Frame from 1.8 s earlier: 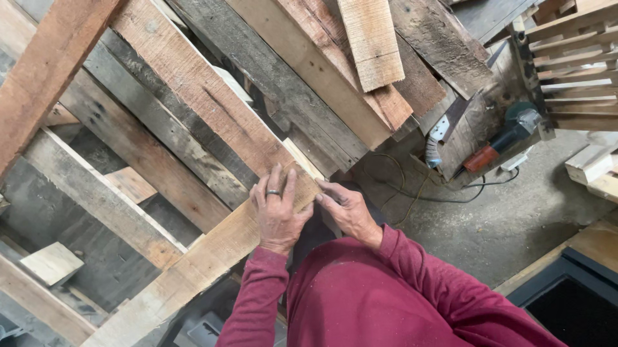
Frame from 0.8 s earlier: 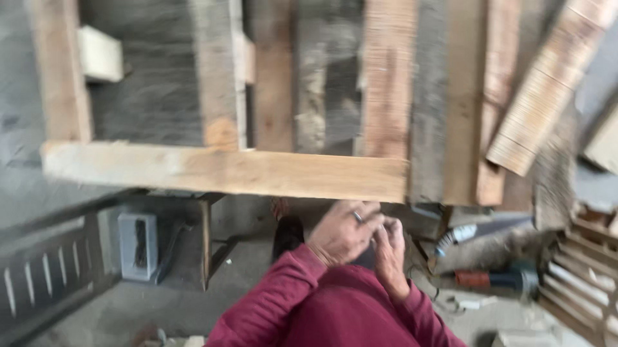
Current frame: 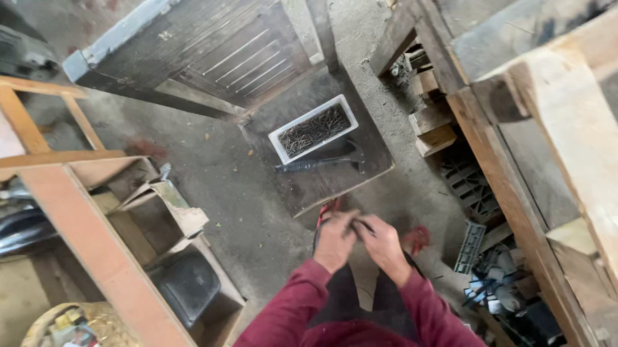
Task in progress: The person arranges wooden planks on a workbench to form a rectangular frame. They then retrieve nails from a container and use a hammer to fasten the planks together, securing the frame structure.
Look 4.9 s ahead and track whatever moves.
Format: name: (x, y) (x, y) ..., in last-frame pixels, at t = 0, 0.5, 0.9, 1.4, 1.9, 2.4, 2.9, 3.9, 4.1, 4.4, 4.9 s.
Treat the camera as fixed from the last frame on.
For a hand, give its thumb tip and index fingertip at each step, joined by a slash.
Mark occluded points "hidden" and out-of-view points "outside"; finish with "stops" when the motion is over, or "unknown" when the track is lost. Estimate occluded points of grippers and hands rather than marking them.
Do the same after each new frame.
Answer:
handful of nails: hidden hidden hidden hidden (310, 127) (291, 139) (288, 144) (295, 147) (304, 142) (306, 135) (293, 142)
left hand: (351, 229)/(356, 211) (302, 155)/(302, 149) (297, 144)/(296, 141) (297, 139)/(295, 134) (297, 117)/(308, 119) (276, 131)/(288, 133) (273, 136)/(282, 131) (284, 138)/(295, 137) (293, 133)/(300, 131) (294, 127)/(307, 127) (285, 135)/(290, 135)
right hand: (358, 225)/(357, 219) (323, 139)/(321, 134) (320, 131)/(310, 123) (319, 131)/(322, 125) (310, 130)/(308, 124) (318, 125)/(314, 120) (306, 145)/(305, 138) (316, 126)/(316, 126) (320, 124)/(317, 125) (318, 134)/(312, 127) (331, 123)/(327, 119)

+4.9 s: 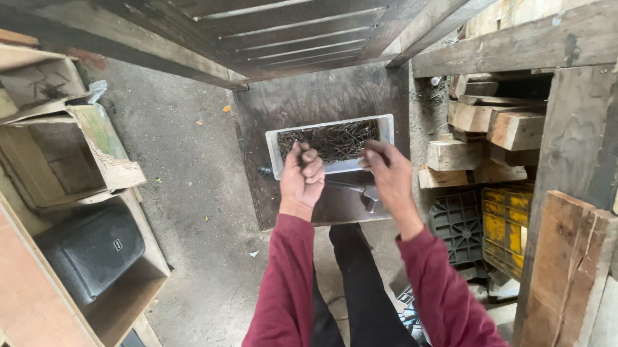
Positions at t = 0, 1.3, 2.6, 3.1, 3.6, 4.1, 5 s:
claw hammer with black grip: (338, 185) (338, 185) (338, 185) (340, 188) outside outside outside
handful of nails: (303, 157) (315, 163) (313, 169) (318, 200) (367, 278) outside outside
left hand: (294, 141)/(303, 145) (313, 133)/(319, 146) (318, 157)/(321, 158) (326, 182)/(327, 186) (378, 281)/(374, 279) outside outside
right hand: (368, 154)/(363, 144) (353, 154)/(354, 147) (326, 177)/(328, 176) (335, 175)/(327, 184) (407, 311)/(399, 311) outside outside

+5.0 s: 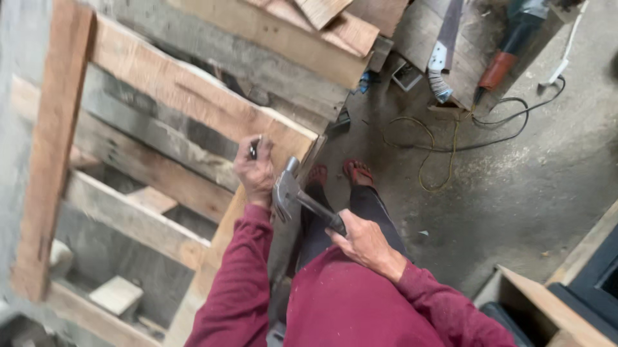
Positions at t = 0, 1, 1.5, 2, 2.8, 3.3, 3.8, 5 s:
claw hammer with black grip: (319, 209) (318, 214) (324, 213) (334, 206) (368, 202) (386, 310) (427, 310) (317, 178)
handful of nails: (254, 150) (297, 128) (284, 146) (280, 151) (259, 147) (248, 143) (244, 143) (221, 204)
left hand: (267, 139)/(266, 140) (303, 119)/(303, 111) (290, 141)/(289, 137) (288, 144)/(288, 138) (267, 133)/(265, 127) (256, 131)/(253, 127) (252, 130)/(251, 127) (218, 207)/(206, 194)
right hand: (329, 234)/(343, 226) (326, 233)/(331, 219) (322, 239)/(328, 230) (325, 238)/(332, 228) (322, 230)/(339, 214) (337, 285)/(337, 245) (382, 303)/(375, 246) (338, 195)/(348, 197)

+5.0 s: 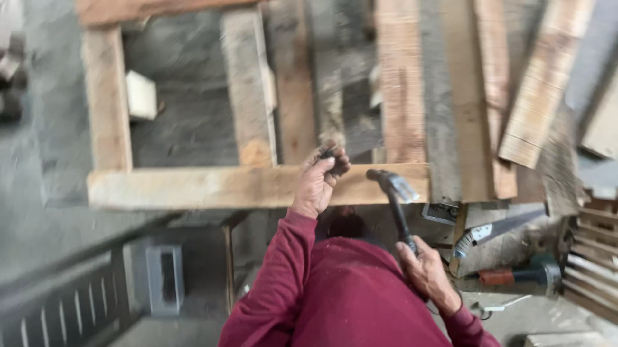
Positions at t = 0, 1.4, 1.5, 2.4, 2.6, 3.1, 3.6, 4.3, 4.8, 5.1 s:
claw hammer with black grip: (401, 222) (167, 171) (163, 166) (166, 179) (160, 179) (144, 176) (136, 164) (148, 168) (143, 163) (152, 158)
handful of nails: (332, 160) (86, 204) (79, 199) (75, 206) (79, 205) (93, 204) (84, 214) (97, 214) stops
left hand: (329, 159)/(332, 142) (82, 191)/(84, 190) (80, 189)/(80, 190) (74, 195)/(70, 194) (81, 198)/(70, 193) (95, 200)/(81, 192) (86, 200)/(83, 197) (96, 202)/(104, 199) stops
right hand: (398, 245)/(400, 253) (167, 177)/(183, 190) (166, 179)/(186, 187) (172, 196)/(190, 185) (165, 195)/(183, 186) (154, 193)/(172, 186) (143, 179)/(159, 184) (150, 170)/(169, 189) (147, 172)/(163, 189) (158, 163)/(171, 181)

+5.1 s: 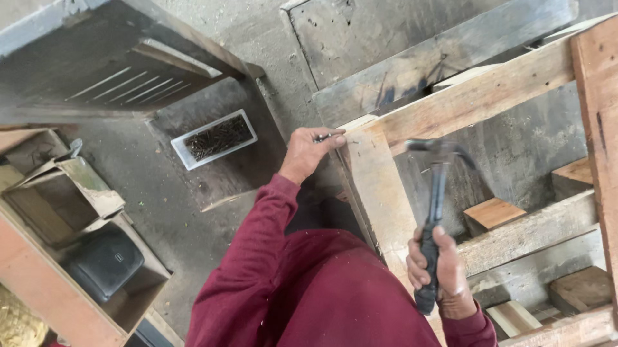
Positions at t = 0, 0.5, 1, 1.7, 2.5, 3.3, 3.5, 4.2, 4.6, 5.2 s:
claw hammer with black grip: (435, 210) (426, 199) (437, 209) (397, 208) (404, 206) (404, 201) (408, 204) (439, 216) (411, 211) (405, 208)
handful of nails: (323, 137) (321, 137) (321, 144) (323, 152) (347, 177) (348, 176) (347, 174) (345, 178) (346, 181) (333, 176)
left hand: (342, 143)/(341, 134) (341, 142)/(340, 135) (340, 143)/(340, 137) (333, 142)/(333, 138) (353, 163)/(338, 154) (354, 163)/(340, 153) (353, 162)/(340, 151) (351, 164)/(340, 153) (351, 167)/(342, 155) (331, 164)/(336, 165)
right hand: (437, 228)/(418, 241) (438, 195)/(418, 215) (453, 201)/(427, 212) (389, 233)/(395, 236) (397, 231)/(398, 230) (402, 236)/(408, 232) (407, 235)/(408, 240) (451, 211)/(431, 227) (409, 244)/(410, 242) (405, 238)/(407, 237)

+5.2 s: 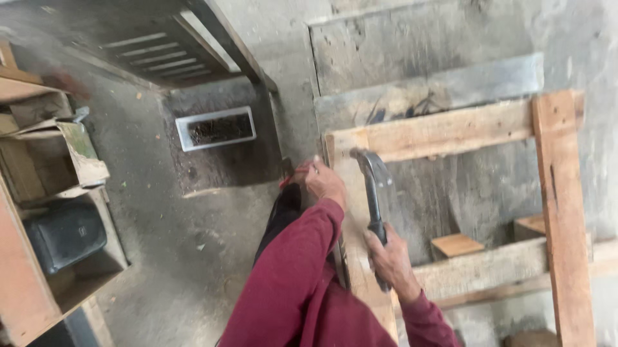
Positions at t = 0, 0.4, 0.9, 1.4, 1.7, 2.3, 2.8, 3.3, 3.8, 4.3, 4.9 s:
claw hammer with black grip: (374, 207) (404, 194) (388, 185) (457, 217) (455, 166) (371, 194) (324, 288) (287, 284) (306, 337) outside (349, 326)
left hand: (316, 156)/(321, 161) (317, 153)/(320, 159) (318, 156)/(318, 160) (317, 158)/(317, 162) (314, 154)/(316, 158) (317, 153)/(318, 153) (314, 156)/(321, 161) (410, 278)/(406, 270) (401, 272)/(395, 264) (409, 277)/(410, 273) (401, 276)/(400, 272)
right hand: (367, 234)/(370, 236) (390, 211)/(386, 212) (390, 205)/(390, 209) (407, 205)/(402, 217) (425, 215)/(417, 205) (369, 224)/(374, 226) (307, 301)/(303, 306) (264, 308)/(264, 309) outside outside (341, 321)/(335, 326)

